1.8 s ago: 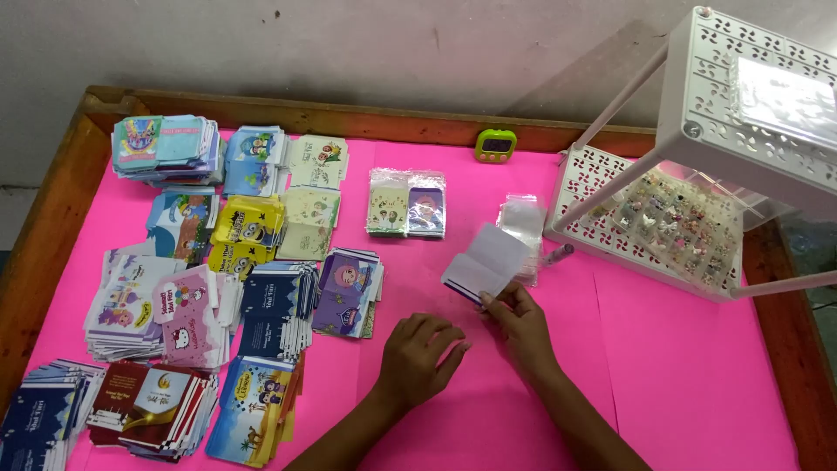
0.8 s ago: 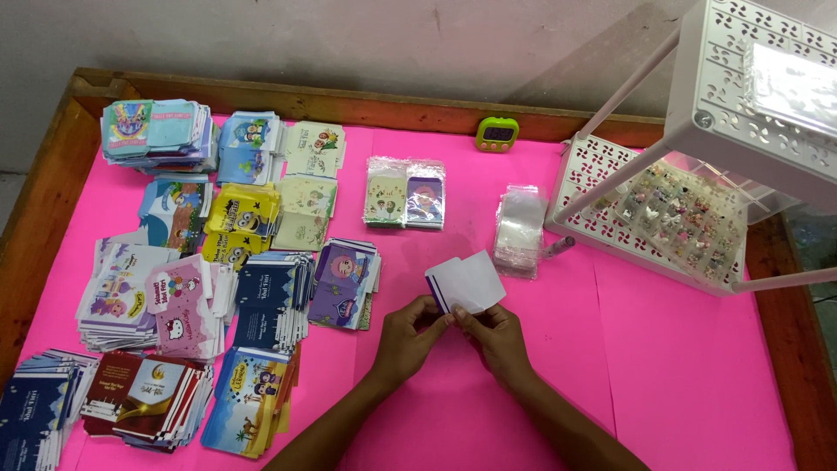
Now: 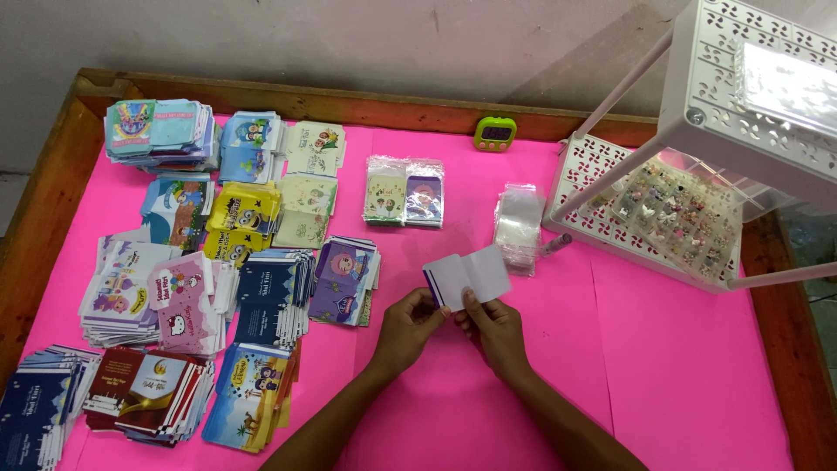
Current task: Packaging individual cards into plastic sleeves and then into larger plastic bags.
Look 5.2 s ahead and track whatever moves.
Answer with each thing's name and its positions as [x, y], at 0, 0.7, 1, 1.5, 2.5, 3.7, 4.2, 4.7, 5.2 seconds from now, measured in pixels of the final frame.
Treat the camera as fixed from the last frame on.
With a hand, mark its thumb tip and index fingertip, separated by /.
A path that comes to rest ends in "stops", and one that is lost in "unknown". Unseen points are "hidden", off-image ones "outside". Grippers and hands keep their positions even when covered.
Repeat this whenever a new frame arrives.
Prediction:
purple cartoon card envelope: [466, 279] [459, 284] [452, 289] [457, 289] [462, 306] [444, 337] [449, 339] [453, 345] [436, 325]
left hand: [447, 308]/[447, 302] [442, 306]/[442, 303] [447, 310]/[448, 304] [452, 310]/[452, 299] [445, 311]/[449, 314] [442, 307]/[442, 305] [447, 308]/[446, 309] [445, 309]/[449, 313] [420, 288]/[424, 296]
right hand: [464, 290]/[458, 313] [535, 278]/[487, 277] [474, 299]/[473, 281] [469, 292]/[470, 299] [472, 295]/[471, 300] [450, 324]/[444, 327] [455, 321]/[450, 329] [454, 321]/[454, 331] [459, 319]/[459, 331]

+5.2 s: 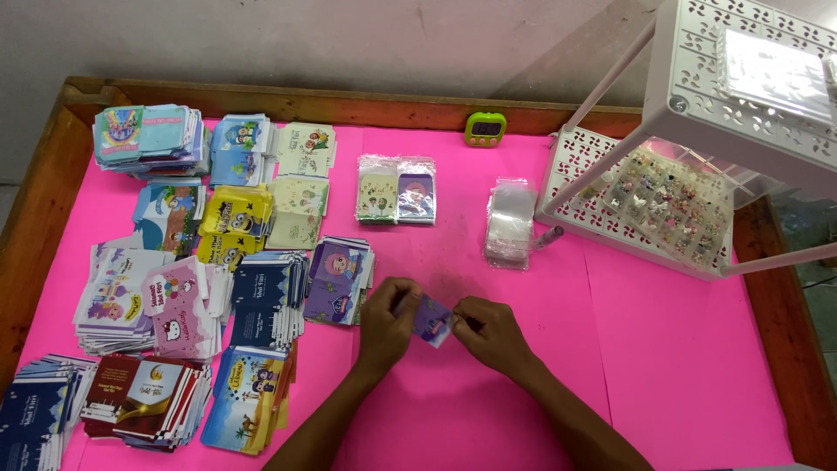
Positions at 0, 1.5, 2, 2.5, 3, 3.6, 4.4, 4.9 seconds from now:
purple cartoon card envelope: [433, 322] [440, 328] [438, 308] [451, 297] [456, 289] [451, 282] [455, 312] [454, 331]
left hand: [415, 286]/[420, 294] [429, 300]/[428, 301] [417, 286]/[418, 287] [435, 307]/[433, 307] [438, 303]/[438, 300] [433, 298]/[435, 292] [434, 301]/[439, 303] [440, 306]/[442, 304]
right hand: [456, 315]/[456, 327] [454, 317]/[455, 327] [452, 307]/[462, 286] [464, 295]/[464, 287] [449, 310]/[462, 278] [472, 300]/[478, 273] [470, 290]/[461, 292] [454, 312]/[453, 309]

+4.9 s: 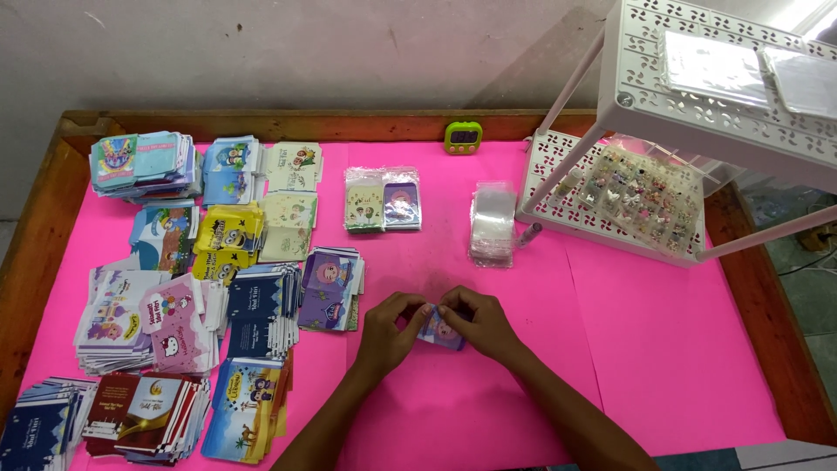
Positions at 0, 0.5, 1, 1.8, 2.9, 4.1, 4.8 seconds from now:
purple cartoon card envelope: [442, 330] [448, 338] [451, 341] [456, 338] [445, 316] [442, 319] [444, 302]
clear plastic sleeve: hidden hidden hidden hidden [488, 218] [391, 280] [387, 278]
left hand: [426, 306]/[428, 304] [431, 309]/[436, 311] [435, 313]/[440, 317] [437, 314]/[442, 314] [420, 304]/[428, 298] [392, 292]/[375, 268] [386, 285]/[369, 269]
right hand: [441, 312]/[440, 309] [437, 316]/[442, 320] [437, 320]/[442, 325] [438, 316]/[441, 318] [482, 261]/[490, 235] [452, 300]/[441, 290] [449, 300]/[453, 296]

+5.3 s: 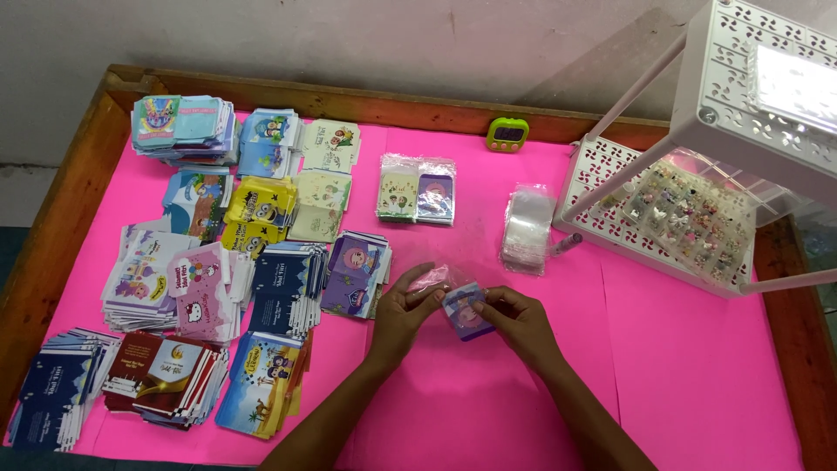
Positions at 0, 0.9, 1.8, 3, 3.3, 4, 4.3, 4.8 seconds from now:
purple cartoon card envelope: [468, 311] [473, 321] [464, 290] [470, 289] [473, 289] [472, 290] [471, 290] [461, 290]
clear plastic sleeve: [432, 279] [440, 283] [444, 286] [473, 290] [478, 292] [475, 291] [476, 293] [465, 287]
left hand: [443, 293]/[430, 264] [445, 299]/[435, 266] [441, 298]/[428, 263] [435, 289]/[437, 284] [438, 293]/[439, 287] [436, 291]/[438, 292] [434, 291]/[436, 296] [434, 298]/[438, 289]
right hand: [470, 306]/[472, 306] [476, 310]/[474, 303] [487, 300]/[486, 295] [483, 298]/[491, 296] [480, 300]/[488, 290] [484, 301]/[490, 295] [482, 298]/[489, 297] [509, 280]/[492, 278]

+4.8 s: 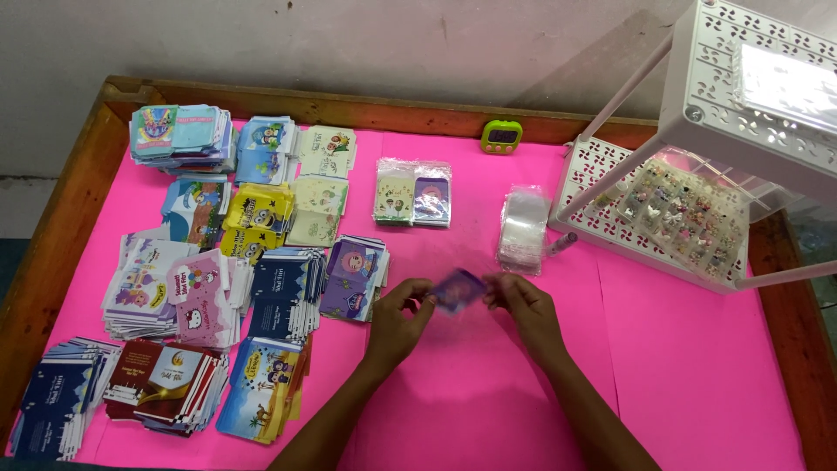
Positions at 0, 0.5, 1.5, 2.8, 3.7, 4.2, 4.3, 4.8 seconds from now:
purple cartoon card envelope: [458, 290] [458, 283] [448, 292] [479, 307] [459, 292] [457, 276] [458, 276] [446, 202]
clear plastic sleeve: [462, 288] [457, 275] [447, 282] [480, 300] [461, 285] [457, 267] [458, 267] [447, 198]
left hand: [431, 299]/[435, 290] [449, 304]/[448, 297] [429, 288]/[429, 283] [457, 322]/[458, 315] [444, 301]/[445, 295] [439, 295]/[438, 290] [440, 294]/[437, 286] [453, 320]/[454, 306]
right hand: [505, 280]/[488, 278] [474, 303]/[472, 300] [469, 309]/[466, 308] [468, 310]/[470, 308] [475, 300]/[475, 296] [471, 298]/[472, 300] [472, 296]/[472, 297] [457, 225]/[468, 218]

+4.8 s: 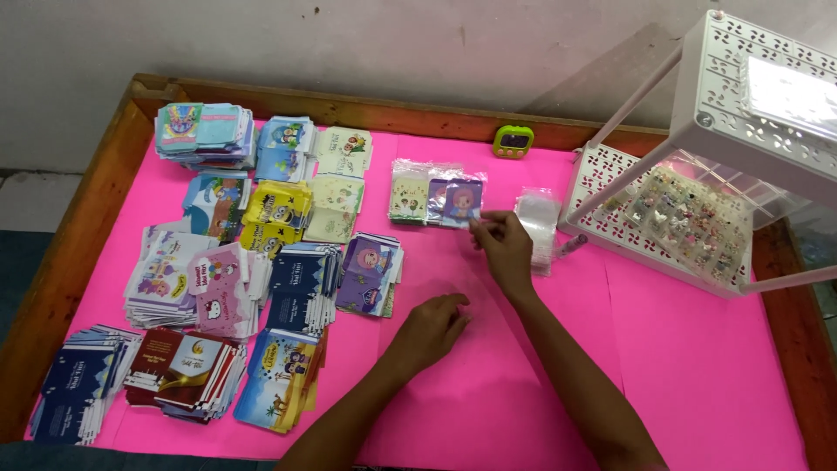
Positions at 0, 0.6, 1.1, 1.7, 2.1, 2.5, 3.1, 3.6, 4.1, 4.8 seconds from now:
purple cartoon card envelope: [462, 201] [443, 200] stops
clear plastic sleeve: [463, 198] [443, 195] stops
purple cartoon card envelope: [368, 273] [368, 273] [368, 273] [366, 266] [367, 266] [369, 268] [379, 261] [458, 314] [459, 308] [457, 304]
small glue stick: [573, 245] [573, 245] [573, 245] [573, 245] [573, 245] [573, 245] [573, 245] [573, 245] [569, 257] [491, 292]
left hand: [466, 315]/[467, 302] [462, 318]/[469, 304] [463, 318]/[467, 306] [399, 276]/[385, 267] [388, 268]/[383, 270] [396, 270]/[389, 275] [401, 261]/[394, 266] [449, 289]/[439, 267] [474, 322]/[469, 290] [463, 315]/[460, 287]
right hand: [473, 223]/[482, 217] [448, 213]/[456, 196] [444, 214]/[442, 200] [462, 303]/[458, 297] [465, 302]/[460, 297] [466, 302]/[461, 297] [470, 299]/[466, 294] [554, 254]/[600, 251] [556, 259]/[573, 255] [482, 298]/[480, 283]

